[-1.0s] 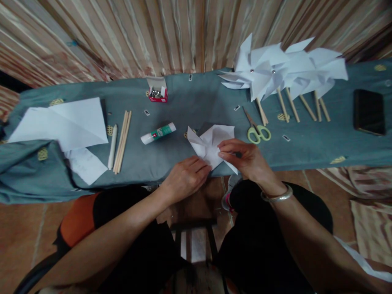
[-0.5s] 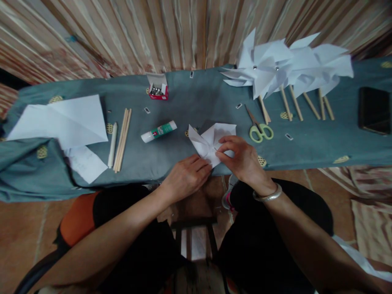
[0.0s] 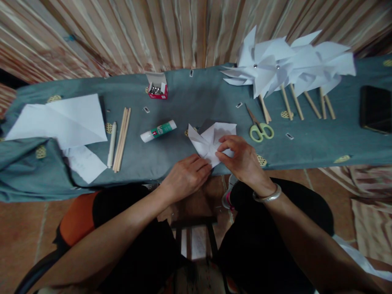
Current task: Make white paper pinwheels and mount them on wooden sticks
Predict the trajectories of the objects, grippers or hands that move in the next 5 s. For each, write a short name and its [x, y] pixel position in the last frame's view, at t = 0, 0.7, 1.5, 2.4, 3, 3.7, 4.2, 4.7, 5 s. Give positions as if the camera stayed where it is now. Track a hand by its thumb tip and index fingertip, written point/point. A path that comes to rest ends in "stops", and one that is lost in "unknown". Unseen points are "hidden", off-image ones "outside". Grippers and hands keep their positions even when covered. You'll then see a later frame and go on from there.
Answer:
left hand: [210, 173]/[209, 169] [210, 173]/[209, 170] [209, 173]/[209, 170] [208, 174]/[217, 166] [207, 173]/[215, 166] [197, 160]/[205, 152] [212, 173]/[214, 169] [202, 168]/[202, 167] [202, 170]/[202, 170]
right hand: [220, 152]/[219, 154] [218, 156]/[207, 152] [217, 155]/[206, 154] [214, 155]/[206, 155] [232, 137]/[225, 124] [241, 142]/[238, 137] [241, 147]/[236, 142] [239, 162]/[228, 155] [232, 161]/[227, 155]

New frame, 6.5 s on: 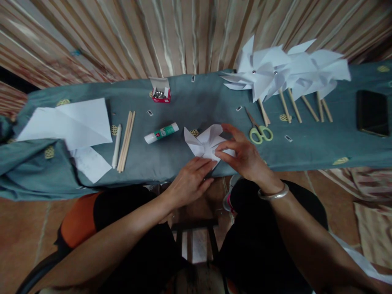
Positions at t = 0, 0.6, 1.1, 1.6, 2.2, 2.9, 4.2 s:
left hand: [212, 179]/[220, 164] [210, 177]/[218, 161] [209, 177]/[215, 164] [208, 176]/[216, 166] [209, 176]/[215, 165] [208, 176]/[215, 166] [191, 160]/[197, 154]
right hand: [217, 153]/[215, 154] [217, 155]/[217, 159] [215, 153]/[217, 159] [215, 153]/[216, 158] [215, 154]/[216, 158] [213, 154]/[204, 153] [214, 156]/[202, 151]

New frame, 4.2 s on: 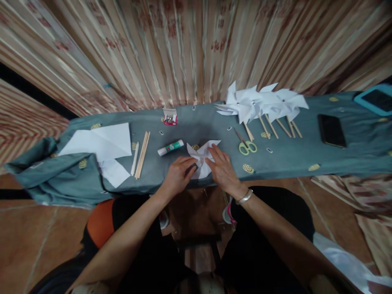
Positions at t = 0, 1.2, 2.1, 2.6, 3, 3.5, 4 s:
white paper pinwheel without a stick: [203, 158] [201, 158] [202, 157] [200, 158] [204, 154] [201, 149] [197, 144]
left hand: [195, 166]/[199, 162] [188, 185]/[193, 181] [190, 178]/[188, 170] [190, 150]/[197, 154] [187, 146]/[202, 150] [193, 142]/[200, 144] [199, 148]/[198, 142]
right hand: [213, 164]/[203, 161] [212, 167]/[204, 161] [211, 168]/[202, 162] [212, 165]/[202, 161] [212, 161]/[204, 157] [204, 161]/[201, 150] [198, 162]/[197, 145]

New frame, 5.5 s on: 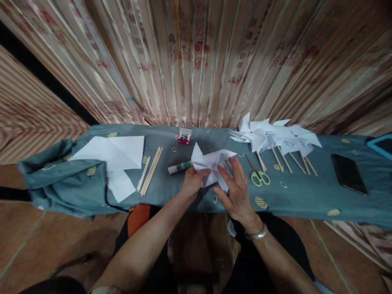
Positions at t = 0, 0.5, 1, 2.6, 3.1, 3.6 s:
white paper pinwheel without a stick: [212, 167] [217, 171] stops
left hand: [213, 171]/[210, 167] [218, 175]/[213, 169] stops
right hand: [214, 187]/[217, 166] [224, 174]/[228, 165] [219, 177]/[223, 168] [218, 177]/[219, 170] [218, 178]/[219, 170] unknown

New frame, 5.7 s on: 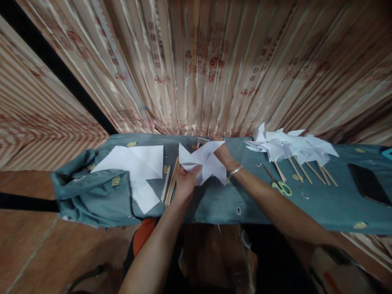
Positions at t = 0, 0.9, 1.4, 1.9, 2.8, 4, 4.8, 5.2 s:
white paper pinwheel without a stick: [203, 163] [200, 162] [201, 162] [199, 161] [220, 165] [223, 164] [226, 166] [234, 173]
left hand: [203, 165]/[199, 161] [202, 164]/[198, 163] [202, 164]/[199, 164] [200, 163]/[196, 161] [222, 169]/[216, 166] [226, 167]/[219, 163] [229, 168]/[222, 165] [235, 176]/[229, 173]
right hand: [207, 149]/[202, 147] [194, 144]/[194, 138] unknown

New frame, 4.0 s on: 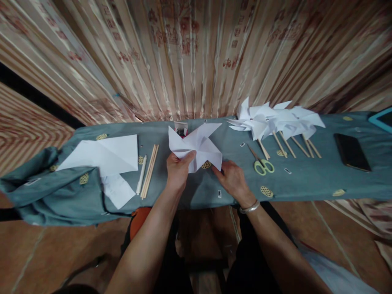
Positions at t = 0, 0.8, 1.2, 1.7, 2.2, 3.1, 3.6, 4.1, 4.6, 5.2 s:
white paper pinwheel without a stick: [196, 149] [199, 150] [208, 157] [218, 167] [218, 168] [217, 168] [218, 168] [219, 168] [220, 169] [221, 171]
silver thumbtack: hidden hidden [233, 171] [220, 172] [221, 173] [221, 174] [222, 174] hidden hidden hidden
left hand: [198, 151]/[192, 148] [201, 153]/[195, 150] [208, 160]/[203, 158] [222, 172]/[217, 167] [222, 173]/[217, 167] [223, 173]/[217, 167] [224, 175]/[218, 167] [225, 174]/[219, 165] [224, 174]/[219, 166] [225, 176]/[219, 169]
right hand: [213, 167]/[215, 172] [219, 172]/[219, 177] [236, 171]/[235, 173] [224, 175]/[223, 177] [224, 175]/[223, 177] [223, 176]/[223, 177] [223, 175]/[223, 176] [223, 174]/[228, 163] [222, 174]/[237, 149] [224, 177]/[226, 174]

